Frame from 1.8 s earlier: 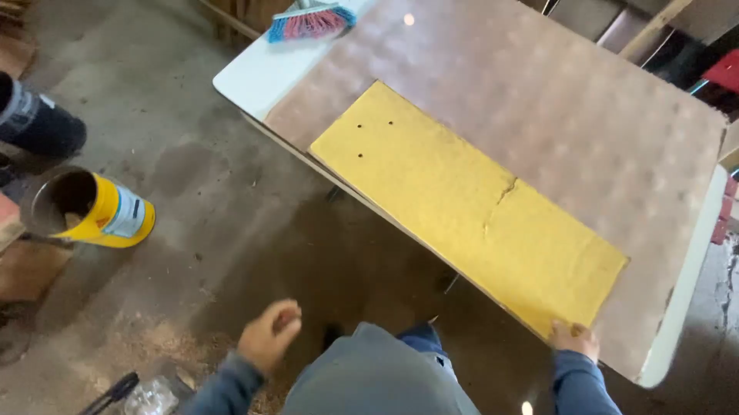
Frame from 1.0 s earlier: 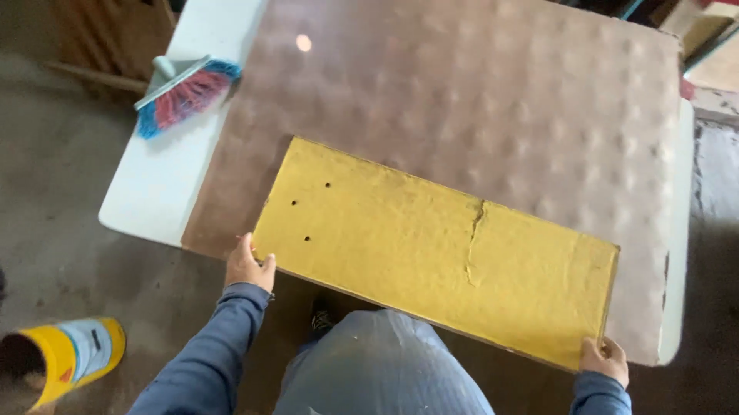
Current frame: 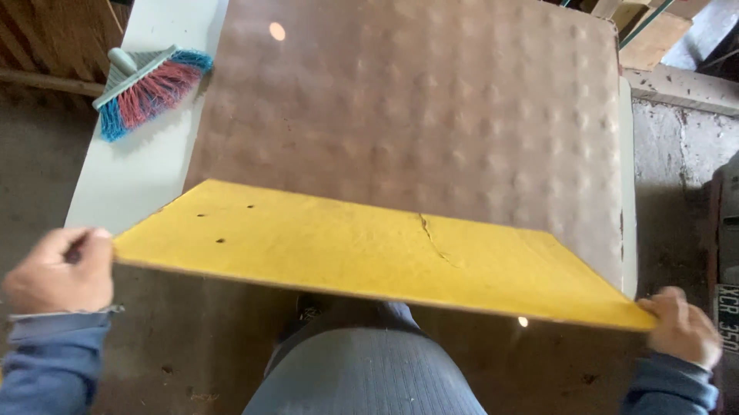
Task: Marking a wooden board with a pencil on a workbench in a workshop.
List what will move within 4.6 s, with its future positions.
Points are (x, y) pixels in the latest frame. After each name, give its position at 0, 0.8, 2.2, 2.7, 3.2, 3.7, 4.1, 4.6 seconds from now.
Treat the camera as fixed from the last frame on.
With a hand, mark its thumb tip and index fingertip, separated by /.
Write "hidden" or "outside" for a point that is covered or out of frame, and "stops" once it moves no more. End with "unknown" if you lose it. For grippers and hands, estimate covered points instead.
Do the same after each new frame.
cracked board with three holes, yellow on one side and reddish-brown on the other: (379, 251) (396, 183) (391, 219) (378, 211) (359, 206) stops
short red pencil: hidden hidden hidden (174, 230) (160, 227) stops
left hand: (98, 233)/(91, 232) (160, 112)/(136, 104) (213, 270)/(198, 238) (204, 258)/(188, 229) (183, 237)/(160, 216) (196, 257)/(165, 218) (192, 259)/(168, 227) (189, 258)/(168, 233)
right hand: (645, 296)/(655, 303) (637, 203)/(630, 208) (521, 268)/(535, 260) (514, 262)/(530, 254) (499, 261)/(512, 252) (483, 280)/(500, 252) (489, 298)/(494, 258) (487, 296)/(494, 256)

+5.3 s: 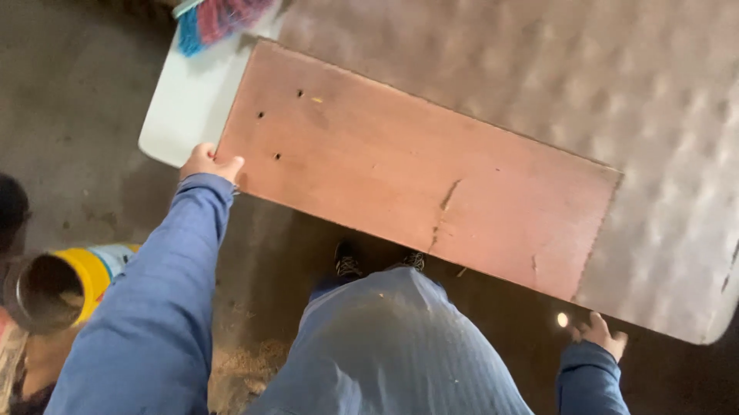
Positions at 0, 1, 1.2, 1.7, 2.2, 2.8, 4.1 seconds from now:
large dimpled brown hardboard sheet: (508, 69) (512, 82) (505, 83) (511, 94) (505, 105) stops
left hand: (236, 161)/(212, 166) (251, 154)/(225, 158) (247, 155)/(230, 162) (241, 156)/(229, 163) (243, 172)/(226, 173) (234, 179)/(219, 157) (234, 199)/(220, 167)
right hand: (594, 315)/(614, 326) (571, 305)/(579, 315) (577, 300)/(564, 301) (569, 305)/(561, 306) (550, 299)/(579, 287) (545, 304)/(568, 289) (538, 298)/(569, 280)

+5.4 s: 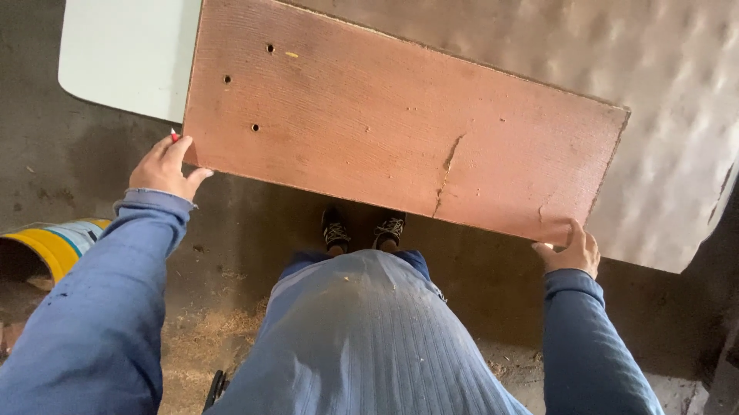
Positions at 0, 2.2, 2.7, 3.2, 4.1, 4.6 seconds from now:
cracked board with three holes, yellow on one side and reddish-brown on the other: (398, 121) (367, 122) (372, 118) (397, 124) (395, 130) (410, 104)
right hand: (539, 244)/(572, 221) (579, 248)/(596, 235) (565, 244)/(556, 247) (550, 263)/(543, 246) (437, 164)/(461, 119) (401, 142)/(407, 71)

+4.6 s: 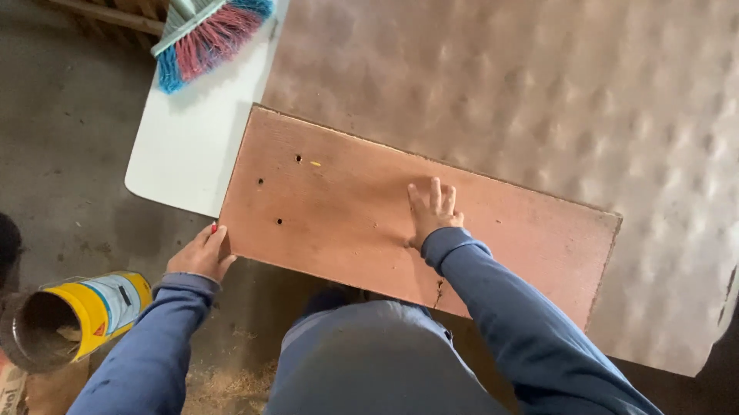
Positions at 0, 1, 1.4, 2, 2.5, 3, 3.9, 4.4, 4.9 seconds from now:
short red pencil: (214, 228) (367, 129) (379, 140) (347, 129) (318, 119) (270, 105) hidden hidden hidden
left hand: (232, 259)/(223, 225) (366, 127)/(368, 131) (377, 135)/(378, 137) (374, 136)/(376, 137) (314, 115)/(316, 117) (264, 96)/(267, 100) (255, 92)/(259, 95) (255, 94)/(258, 98) (252, 96)/(255, 99)

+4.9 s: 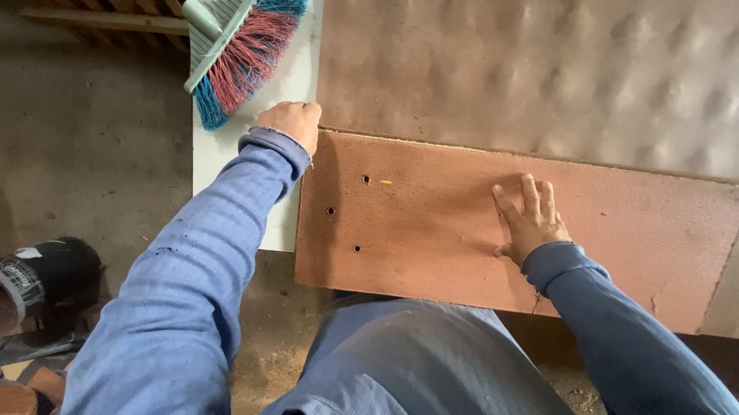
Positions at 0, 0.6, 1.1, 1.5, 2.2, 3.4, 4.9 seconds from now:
short red pencil: hidden hidden (443, 217) (446, 214) (481, 209) outside outside
left hand: (308, 123)/(309, 123) (383, 137)/(376, 134) (441, 218)/(446, 212) (439, 214)/(442, 209) (479, 207)/(479, 207) outside outside/(729, 183)
right hand: (497, 255)/(496, 188) (497, 254)/(498, 188) (499, 259)/(499, 193) (536, 253)/(542, 201) (613, 252)/(646, 196) (635, 239)/(633, 217) (615, 250)/(629, 214)

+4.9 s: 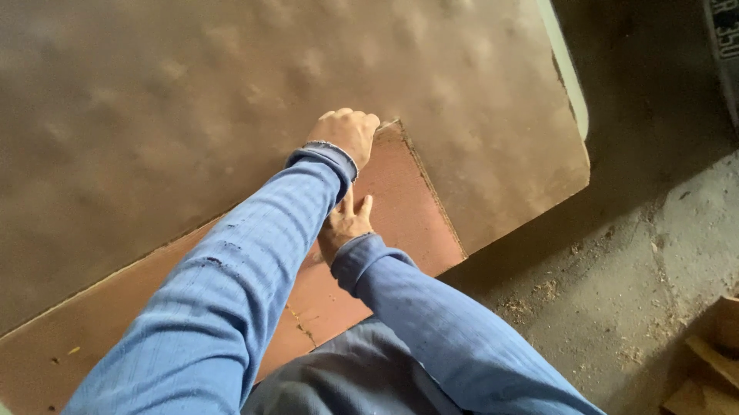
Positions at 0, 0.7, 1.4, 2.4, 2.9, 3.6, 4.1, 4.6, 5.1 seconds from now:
left hand: (366, 129)/(367, 133) (251, 194)/(251, 198) (126, 266)/(130, 262) (190, 228)/(186, 229) (305, 171)/(299, 169) (378, 133)/(373, 127) (381, 126)/(384, 121) (381, 122)/(389, 115) (382, 121)/(389, 116)
right hand: (315, 258)/(315, 212) (317, 259)/(294, 204) (311, 269)/(291, 205) (308, 270)/(290, 206) (304, 265)/(302, 206) (310, 269)/(310, 221) stops

